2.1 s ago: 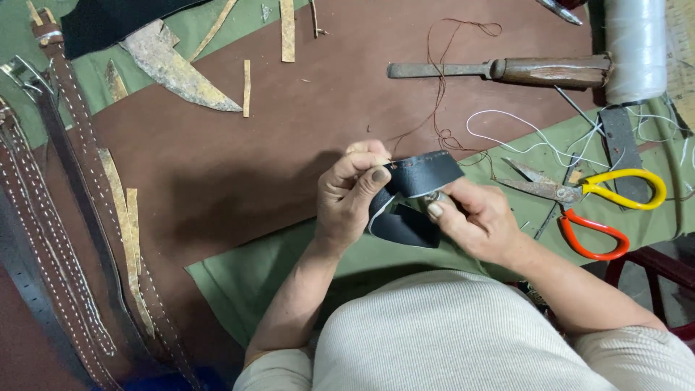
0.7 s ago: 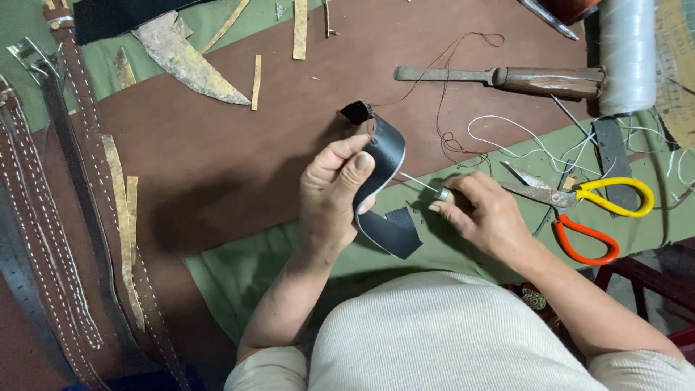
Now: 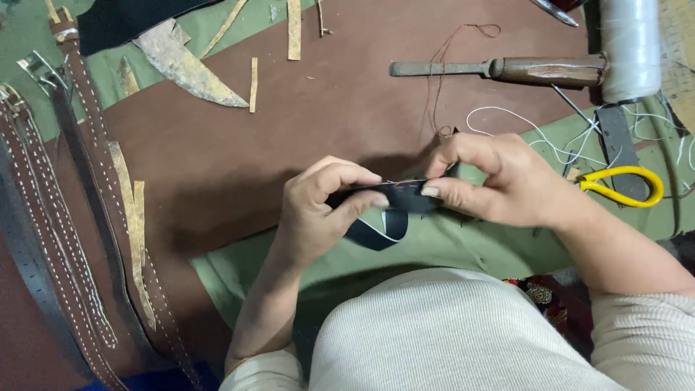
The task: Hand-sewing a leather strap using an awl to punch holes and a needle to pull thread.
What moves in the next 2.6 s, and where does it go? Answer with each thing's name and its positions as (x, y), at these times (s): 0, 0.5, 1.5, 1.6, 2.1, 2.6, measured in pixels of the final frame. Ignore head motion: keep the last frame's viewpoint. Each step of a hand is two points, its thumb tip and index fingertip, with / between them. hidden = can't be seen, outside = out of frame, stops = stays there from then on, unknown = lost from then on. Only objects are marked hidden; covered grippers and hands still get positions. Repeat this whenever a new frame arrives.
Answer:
left hand: (385, 195)/(376, 180) (380, 193)/(390, 196) (396, 190)/(401, 197) (398, 193)/(406, 199) (395, 189)/(403, 198) (392, 187)/(396, 197)
right hand: (430, 194)/(435, 186) (446, 188)/(440, 177) (425, 200)/(415, 197) (424, 195)/(420, 199) (421, 200)/(412, 180) (440, 186)/(427, 175)

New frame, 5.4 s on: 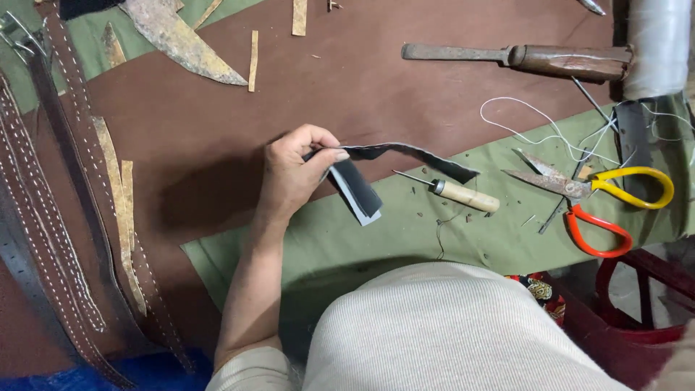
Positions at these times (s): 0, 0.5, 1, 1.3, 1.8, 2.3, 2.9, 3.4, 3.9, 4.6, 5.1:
black leather strap: (356, 157) (376, 175) (382, 165) (372, 145) (374, 145) (384, 150) (384, 149) (386, 148) (393, 128) (396, 136) (404, 141)
wooden-handled awl: (456, 193) (456, 193) (456, 193) (437, 187) (486, 171) (421, 188) (417, 185) (418, 187) (407, 173) (413, 162) (428, 177)
brown sewing thread: hidden (452, 96) (464, 88) (392, 78) (395, 76) (406, 76) (404, 76) (406, 75) (463, 100) (430, 60) (429, 68)
left hand: (342, 152)/(336, 146) (367, 187)/(361, 174) (375, 167)/(372, 163) (366, 149)/(363, 144) (361, 153)/(360, 147) (375, 160)/(371, 148) (377, 160)/(374, 148) (377, 161)/(374, 149) (369, 153)/(376, 145) (377, 156)/(400, 154) (402, 169)/(418, 169)

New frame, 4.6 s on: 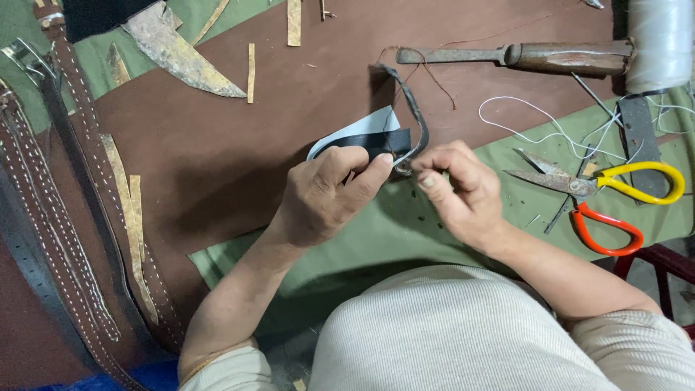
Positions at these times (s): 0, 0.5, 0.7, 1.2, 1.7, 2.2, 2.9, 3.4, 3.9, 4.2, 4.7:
black leather strap: (389, 142) (398, 146) (401, 146) (419, 149) (424, 147) (430, 146) (423, 150) (402, 147) (390, 146) stops
wooden-handled awl: (404, 168) (421, 181) hidden hidden hidden hidden (415, 180) (404, 182) (408, 189) (405, 192) (397, 195)
brown sewing thread: (418, 65) (419, 73) (435, 66) (427, 74) (419, 72) (417, 72) (420, 84) (424, 84) (423, 78) (411, 74) (406, 73)
left hand: (370, 163)/(393, 159) (395, 175)/(411, 174) (397, 178)/(411, 176) (404, 176)/(419, 173) (410, 172)/(419, 172) (413, 178)/(419, 173) (397, 171)/(394, 169) (380, 167)/(379, 161) (372, 165)/(371, 158) stops
right hand: (422, 172)/(415, 162) (423, 151)/(427, 175) (421, 154)/(425, 174) (432, 158)/(429, 175) (434, 159)/(431, 179) (436, 158)/(433, 184) (429, 191)/(418, 172) (413, 198)/(408, 182) (413, 204)/(410, 190) (409, 207)/(406, 193) (396, 212)/(394, 199)

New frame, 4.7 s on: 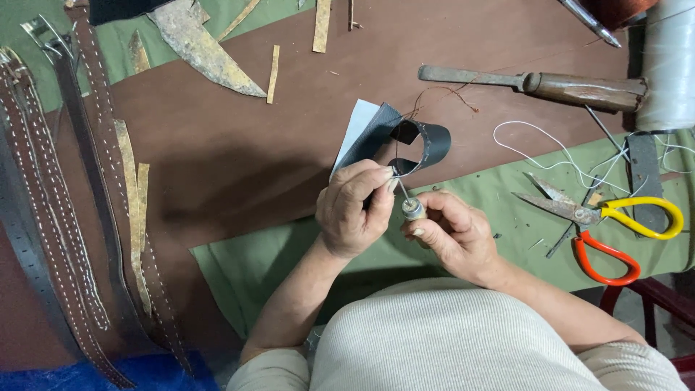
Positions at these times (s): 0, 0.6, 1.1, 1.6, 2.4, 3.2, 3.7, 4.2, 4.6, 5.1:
black leather strap: (410, 163) (413, 167) (407, 196) (411, 211) (429, 208) (418, 200) (426, 212) (427, 225) (447, 215) (388, 152)
wooden-handled awl: (414, 209) (413, 214) (410, 180) (409, 214) (411, 228) (395, 236) (396, 238) (398, 243) (417, 244) (403, 203)
brown sewing thread: (434, 91) (438, 94) (469, 131) (458, 130) (462, 114) (455, 111) (456, 117) (463, 125) (469, 112) (441, 108)
left hand: (389, 178)/(388, 171) (386, 183)/(389, 176) (389, 197)/(401, 202) (392, 200)/(400, 196) (400, 202)/(400, 200) (397, 191)/(401, 185) (401, 198)/(405, 198) (404, 207)/(411, 204) (411, 219)/(421, 218) (365, 162)/(366, 157)
right hand: (409, 225)/(407, 211) (404, 231)/(414, 212) (464, 217)/(448, 199) (433, 200)/(421, 192) (418, 194)/(409, 193) (455, 175)/(407, 176) (436, 203)/(425, 206) (436, 205)/(425, 203) (418, 177)/(419, 179) (445, 188)/(433, 177)

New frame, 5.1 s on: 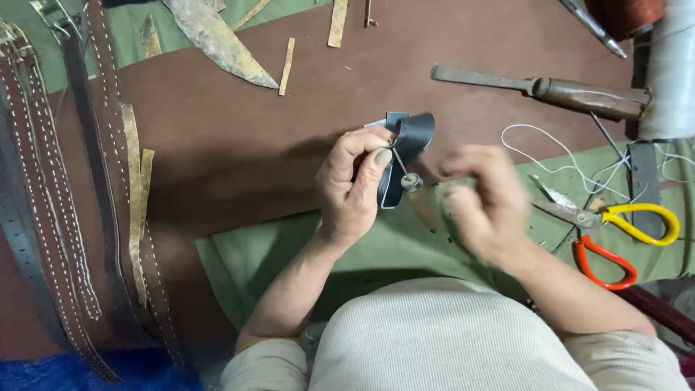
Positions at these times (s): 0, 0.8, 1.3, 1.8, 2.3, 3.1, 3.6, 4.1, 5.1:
black leather strap: (406, 141) (406, 131) (399, 122) (353, 124) (384, 141) (394, 144) (412, 127) (426, 124) (398, 110)
wooden-handled awl: (418, 193) (436, 193) (434, 183) (443, 198) (444, 197) (440, 194) (427, 176) (421, 147) (424, 154)
brown sewing thread: (462, 100) (462, 91) (459, 90) (420, 84) (424, 86) (429, 90) (451, 87) (430, 100) (395, 124)
left hand: (383, 150)/(384, 146) (384, 143)/(382, 138) (380, 145)/(377, 141) (336, 131)/(331, 122) (372, 158)/(366, 145) (379, 166)/(377, 154) (392, 149)/(405, 148) (398, 129)/(402, 135) (397, 133)/(410, 143)
right hand: (460, 181)/(448, 169) (438, 193)/(424, 201) (418, 199)/(428, 178) (442, 216)/(435, 203) (438, 210)/(435, 191) (432, 206)/(430, 184) (412, 184)/(421, 159) (410, 161)/(421, 131) (446, 117)/(441, 144)

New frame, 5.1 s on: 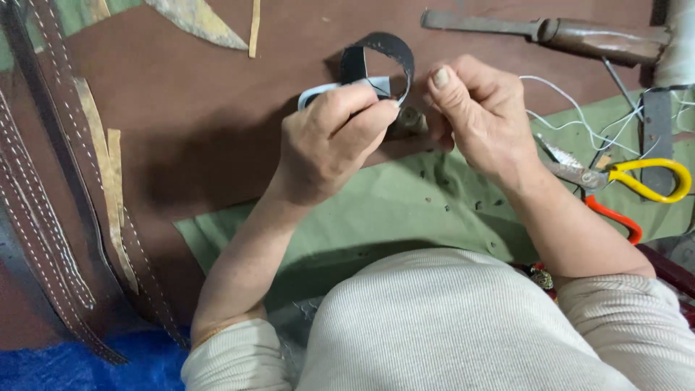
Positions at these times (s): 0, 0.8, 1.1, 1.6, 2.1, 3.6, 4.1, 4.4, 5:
black leather strap: (378, 67) (417, 62) (421, 70) (422, 69) (430, 69) (448, 141) (461, 138) (338, 94) (453, 125)
wooden-handled awl: (410, 119) hidden hidden hidden hidden (413, 136) stops
brown sewing thread: (375, 85) outside outside outside (522, 2) (505, 23) outside (542, 9) (440, 77)
left hand: (378, 96)/(392, 107) (408, 112)/(422, 110) (411, 121)/(424, 115) (415, 120)/(429, 114) (414, 109)/(418, 98) (410, 113)/(414, 107) (409, 106)/(415, 103) (409, 102)/(413, 103) (419, 109)/(424, 106)
right hand: (435, 73)/(430, 106) (428, 75)/(422, 118) (432, 80)/(418, 116) (433, 84)/(418, 114) (450, 77)/(424, 105) (443, 103)/(434, 100) (430, 92)/(427, 86) (423, 126)/(448, 105) (461, 97)/(443, 94)

